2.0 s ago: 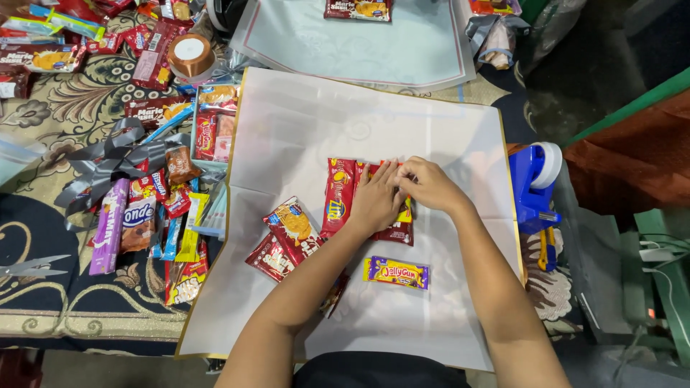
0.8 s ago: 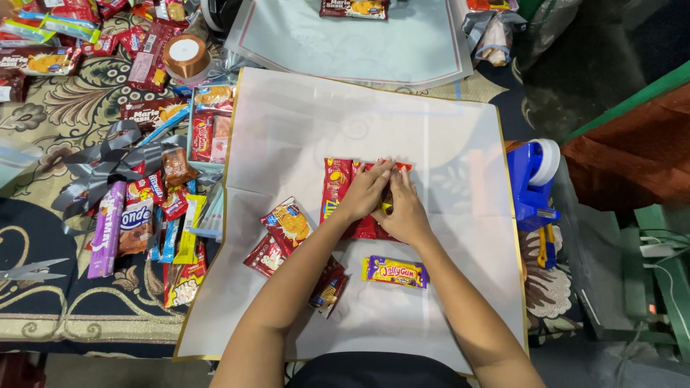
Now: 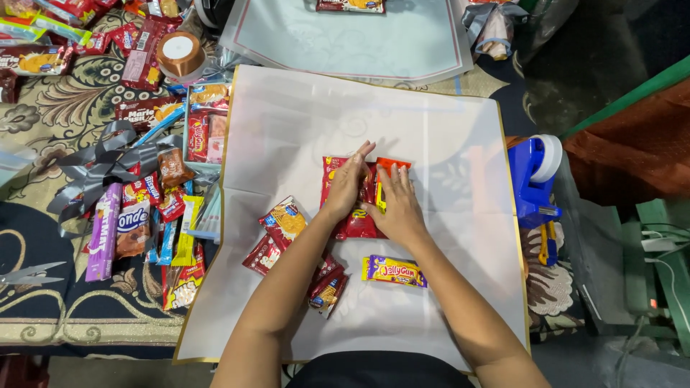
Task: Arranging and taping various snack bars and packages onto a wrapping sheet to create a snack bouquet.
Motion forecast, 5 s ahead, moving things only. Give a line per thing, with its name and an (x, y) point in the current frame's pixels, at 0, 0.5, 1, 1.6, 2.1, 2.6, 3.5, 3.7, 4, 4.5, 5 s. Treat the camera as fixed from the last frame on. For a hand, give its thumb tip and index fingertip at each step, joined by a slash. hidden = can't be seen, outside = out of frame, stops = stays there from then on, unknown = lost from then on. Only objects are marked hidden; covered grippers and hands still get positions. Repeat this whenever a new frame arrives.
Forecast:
strip of clear tape: hidden hidden (341, 148) (330, 156) (326, 155) (301, 159) (256, 158) (271, 186) (299, 207) (329, 254) (361, 292)
left hand: (359, 154)/(376, 145) (358, 152)/(376, 142) (339, 145)/(358, 137) (320, 150)/(334, 144) (317, 151)/(335, 150) (279, 152)/(296, 160) (257, 159)/(265, 153) (274, 194)/(275, 184) (295, 209)/(300, 200) (342, 257)/(340, 239) (370, 289)/(367, 294)
right hand: (361, 208)/(379, 168) (360, 207)/(368, 168) (357, 205)/(368, 168) (353, 200)/(370, 165) (330, 209)/(336, 154) (328, 209)/(340, 153) (330, 193)/(337, 156) (344, 180)/(345, 151) (324, 235)/(317, 195) (334, 272)/(331, 264) (366, 305)/(365, 300)

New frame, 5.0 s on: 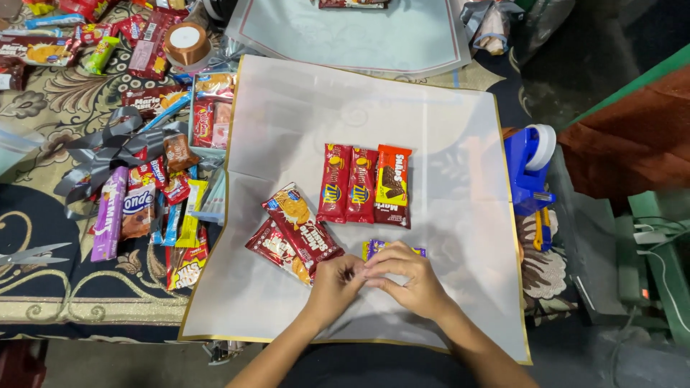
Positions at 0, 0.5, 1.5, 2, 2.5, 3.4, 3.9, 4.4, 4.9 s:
red Ritz cracker pack: (362, 185) (362, 185) (362, 185) (362, 185) (362, 185) (362, 185) (362, 185) (362, 185) (369, 173)
strip of clear tape: (361, 271) (420, 256) (552, 279) (548, 270) (560, 274) (556, 274) (551, 290) hidden hidden
left hand: (370, 270)/(367, 275) (387, 279)/(399, 262) (359, 257)/(365, 238) (347, 226)/(350, 210) (346, 225)/(350, 210) (340, 226)/(343, 211) (340, 225)/(342, 210) (342, 187)/(331, 164) (374, 180)/(348, 148)
right hand: (367, 282)/(365, 276) (444, 252)/(445, 241) (549, 299)/(550, 283) (548, 273)/(559, 270) (556, 275)/(564, 275) (562, 272)/(564, 268) (551, 293)/(581, 276) (451, 210)/(464, 190) (380, 175)/(406, 145)

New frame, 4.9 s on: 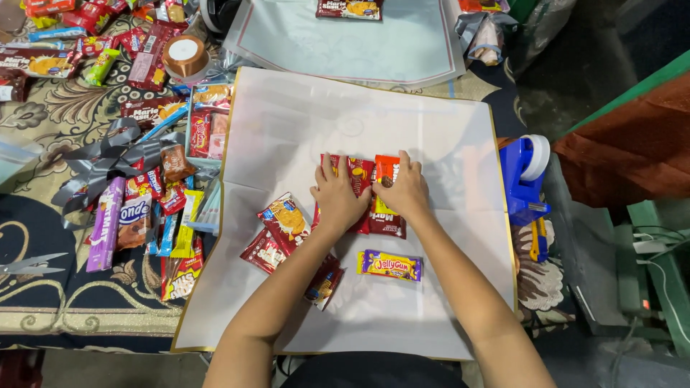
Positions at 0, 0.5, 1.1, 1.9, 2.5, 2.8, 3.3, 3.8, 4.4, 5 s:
red Ritz cracker pack: (329, 183) (328, 185) (279, 173) (273, 179) stops
red Ritz cracker pack: (360, 185) (358, 183) (303, 177) (286, 181) stops
orange and yellow Snaps packet: (388, 183) (437, 187) (440, 195) stops
maroon Marie Susu biscuit pack: (288, 224) (288, 224) (288, 224) (290, 252) (359, 176) (357, 177) (354, 177) (334, 170) stops
maroon Marie Susu biscuit pack: (271, 255) (271, 255) (271, 255) (271, 255) (271, 255) (271, 255) (271, 255) (285, 262) (289, 264) (351, 209)
left hand: (369, 189)/(343, 158) (366, 191)/(341, 149) (310, 172)/(284, 138) (273, 208)/(266, 198) (341, 200)/(329, 162) (331, 200)/(316, 161) (332, 190)/(330, 166) (295, 209)/(283, 188) (278, 235)/(273, 221) (333, 224)/(321, 194)
right hand: (375, 184)/(402, 154) (428, 201)/(449, 167) (343, 260)/(341, 238) (316, 272)/(315, 246) (397, 164)/(415, 154) (390, 165)/(410, 154) (385, 174)/(404, 158) (326, 264)/(338, 249) (324, 278)/(328, 250) (392, 200)/(409, 186)

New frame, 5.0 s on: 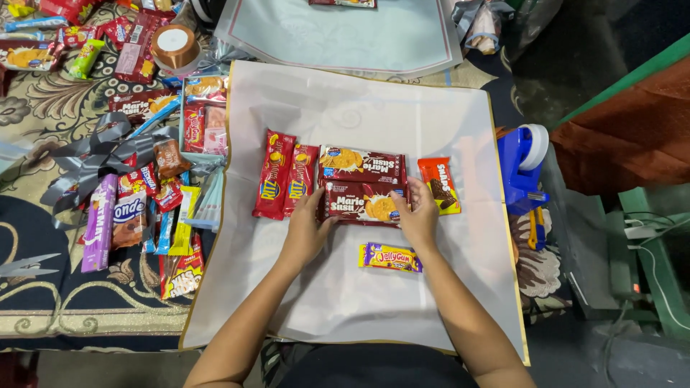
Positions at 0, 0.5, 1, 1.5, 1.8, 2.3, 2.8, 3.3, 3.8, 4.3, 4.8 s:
red Ritz cracker pack: (274, 175) (274, 175) (274, 175) (274, 175) (270, 170) (274, 166) (338, 179) (337, 183) (337, 183) (332, 177) (338, 182)
red Ritz cracker pack: (302, 179) (302, 179) (302, 179) (302, 179) (302, 179) (302, 179) (302, 179) (295, 179) (293, 175) (348, 176) (365, 186)
maroon Marie Susu biscuit pack: (365, 204) (362, 203) (370, 205) (369, 206) (338, 219) stops
left hand: (335, 218)/(321, 187) (352, 226)/(337, 182) (375, 230)/(382, 197) (379, 233)/(380, 195) (311, 178)/(307, 162) (284, 183)/(263, 171) (329, 176)/(330, 174) (313, 189)/(286, 170) (297, 171)/(290, 175) (334, 180)/(328, 174) (340, 233)/(329, 200)
right hand: (393, 193)/(410, 177) (395, 178)/(407, 163) (353, 166)/(354, 148) (356, 168)/(357, 146) (335, 170)/(349, 147) (330, 180)/(346, 155) (341, 170)/(350, 148) (338, 175)/(350, 158) (339, 177)/(352, 164) (353, 165)/(361, 151) (370, 176)/(375, 163)

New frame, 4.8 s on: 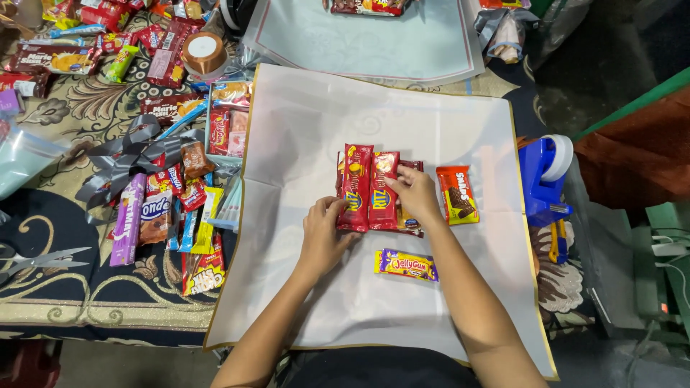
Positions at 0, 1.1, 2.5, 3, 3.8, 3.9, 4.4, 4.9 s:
left hand: (356, 236)/(346, 203) (342, 171)/(329, 161) (348, 152)/(343, 158) (354, 157)/(348, 163) (350, 161)/(344, 146) (357, 170)/(353, 151) (359, 171)/(354, 150) (361, 180)/(358, 156)
right hand: (388, 181)/(393, 168) (353, 141)/(353, 128) (384, 167)/(397, 155) (381, 184)/(395, 161) (383, 183)/(397, 164) (382, 191)/(396, 166) (379, 193)/(395, 167) (375, 189)/(374, 168)

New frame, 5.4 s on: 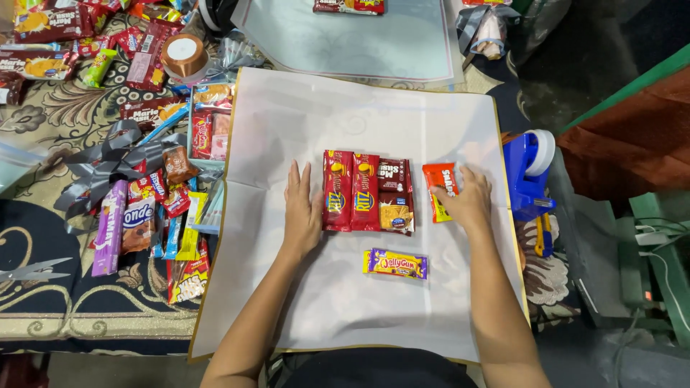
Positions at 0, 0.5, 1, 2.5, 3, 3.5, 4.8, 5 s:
orange and yellow Snaps packet: (441, 192) (446, 172) (398, 185) stops
left hand: (320, 192)/(309, 163) (325, 205)/(318, 177) (325, 204)/(317, 178) (342, 215)/(336, 183) (342, 215)/(336, 183) (343, 217)/(337, 184) (365, 229)/(361, 211) (371, 236)/(369, 219)
right hand: (434, 190)/(462, 167) (452, 174)/(460, 164) (400, 191)/(414, 172) (397, 195)/(413, 178) (392, 195)/(413, 177) (390, 192)/(418, 170) (403, 281)/(401, 255) (407, 273)/(407, 248)

